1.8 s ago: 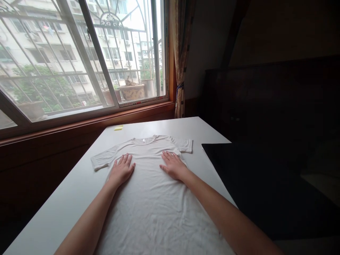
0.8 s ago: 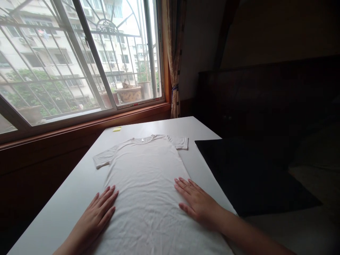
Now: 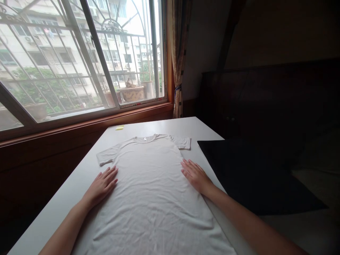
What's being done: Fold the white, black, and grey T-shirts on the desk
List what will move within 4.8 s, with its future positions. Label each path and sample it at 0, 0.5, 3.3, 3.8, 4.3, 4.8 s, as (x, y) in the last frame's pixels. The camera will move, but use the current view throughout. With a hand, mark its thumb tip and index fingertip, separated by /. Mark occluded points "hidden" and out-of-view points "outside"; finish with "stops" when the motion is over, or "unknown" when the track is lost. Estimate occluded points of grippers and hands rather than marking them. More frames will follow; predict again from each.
white T-shirt: (151, 186) (151, 186) (146, 194) (147, 197) (148, 227) (149, 221)
left hand: (116, 181)/(118, 170) (117, 167)/(118, 159) unknown
right hand: (183, 172)/(181, 164) (178, 157)/(177, 150) outside (202, 219)/(198, 221) (204, 229)/(204, 234) (183, 171)/(181, 163)

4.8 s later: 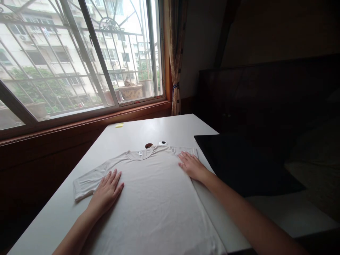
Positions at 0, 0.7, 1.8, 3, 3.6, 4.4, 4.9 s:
white T-shirt: (149, 215) (149, 215) (149, 215) (150, 208) stops
left hand: (122, 184)/(120, 173) (131, 163)/(126, 156) (129, 160)/(127, 154) stops
right hand: (180, 163)/(179, 155) (161, 157)/(161, 150) (152, 154)/(153, 146) (187, 149)/(189, 146) (189, 145)/(186, 139) (162, 143)/(160, 138) (174, 150)/(175, 151)

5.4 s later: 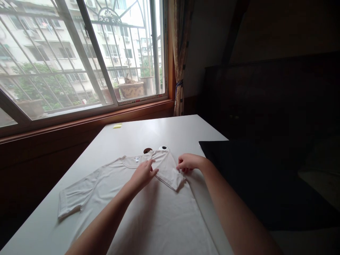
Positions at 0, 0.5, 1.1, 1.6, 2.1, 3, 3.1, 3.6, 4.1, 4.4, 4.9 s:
left hand: (157, 171)/(157, 163) (154, 170)/(154, 157) (170, 169)/(173, 161) (169, 166)/(172, 157) (170, 204)/(178, 192) (170, 193)/(175, 193) (173, 193)/(178, 191) (183, 205)/(186, 183) (180, 186)/(184, 173) (174, 166)/(175, 156) (183, 185)/(184, 169)
right hand: (176, 171)/(181, 169) (179, 180)/(184, 176) (181, 181)/(186, 177) (177, 179)/(186, 175) (178, 179)/(183, 173) (169, 158)/(165, 156) (170, 158)/(166, 155) (170, 160)/(167, 155) (178, 149)/(173, 147) (184, 145)/(179, 145) (187, 142)/(182, 144)

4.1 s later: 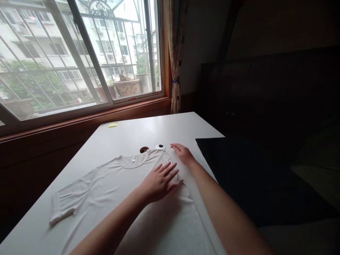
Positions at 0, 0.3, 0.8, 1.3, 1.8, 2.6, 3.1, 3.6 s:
white T-shirt: (146, 220) (146, 220) (146, 220) (146, 220) (146, 220) (143, 220) (147, 231) (147, 230)
left hand: (177, 185)/(180, 171) (171, 165)/(172, 155) (180, 184)/(181, 167) (184, 196)/(186, 174) (149, 188)/(151, 173) (126, 181)/(125, 169) (137, 197)/(134, 180) (132, 177)/(129, 166)
right hand: (175, 147)/(170, 145) (181, 143)/(176, 143) (184, 140)/(179, 142) (184, 140)/(179, 142) (176, 144)/(172, 145) (151, 167)/(154, 155) (163, 181)/(164, 165) (158, 174)/(161, 160)

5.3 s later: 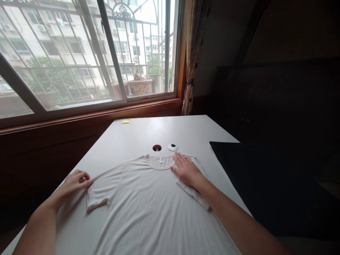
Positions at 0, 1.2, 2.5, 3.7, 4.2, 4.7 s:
right hand: (172, 167)/(173, 156) (172, 167)/(173, 156) (144, 170)/(144, 162) (133, 208)/(134, 205) (130, 178)/(130, 179) (117, 178)/(118, 167)

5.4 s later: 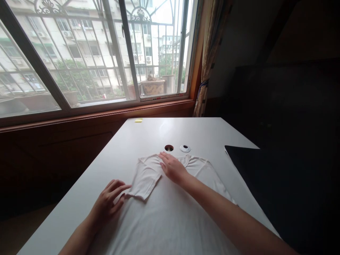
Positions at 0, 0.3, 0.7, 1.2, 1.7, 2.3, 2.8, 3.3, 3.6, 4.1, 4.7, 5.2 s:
white T-shirt: (170, 222) (170, 222) (172, 219) (159, 206) (144, 199) (143, 195) (144, 191) (145, 193) (145, 190) (155, 192) (156, 191) (157, 189)
left hand: (124, 194)/(133, 187) (140, 183)/(144, 170) (151, 170)/(148, 159) (135, 164)/(132, 155) (119, 162)/(116, 155) (119, 158)/(115, 151) (120, 154)/(116, 149) (120, 154)/(116, 149) (120, 154)/(115, 149) (118, 157)/(110, 153) (110, 169)/(108, 160) (130, 162)/(130, 153)
right hand: (161, 164)/(158, 156) (199, 172)/(197, 162) (198, 173)/(198, 162) (176, 160)/(178, 151) (158, 154)/(160, 146) (155, 150)/(157, 142) (154, 146)/(155, 139) (157, 152)/(156, 147) (176, 225)/(169, 197) (201, 211)/(189, 187) (208, 214)/(206, 191) (208, 204)/(206, 181)

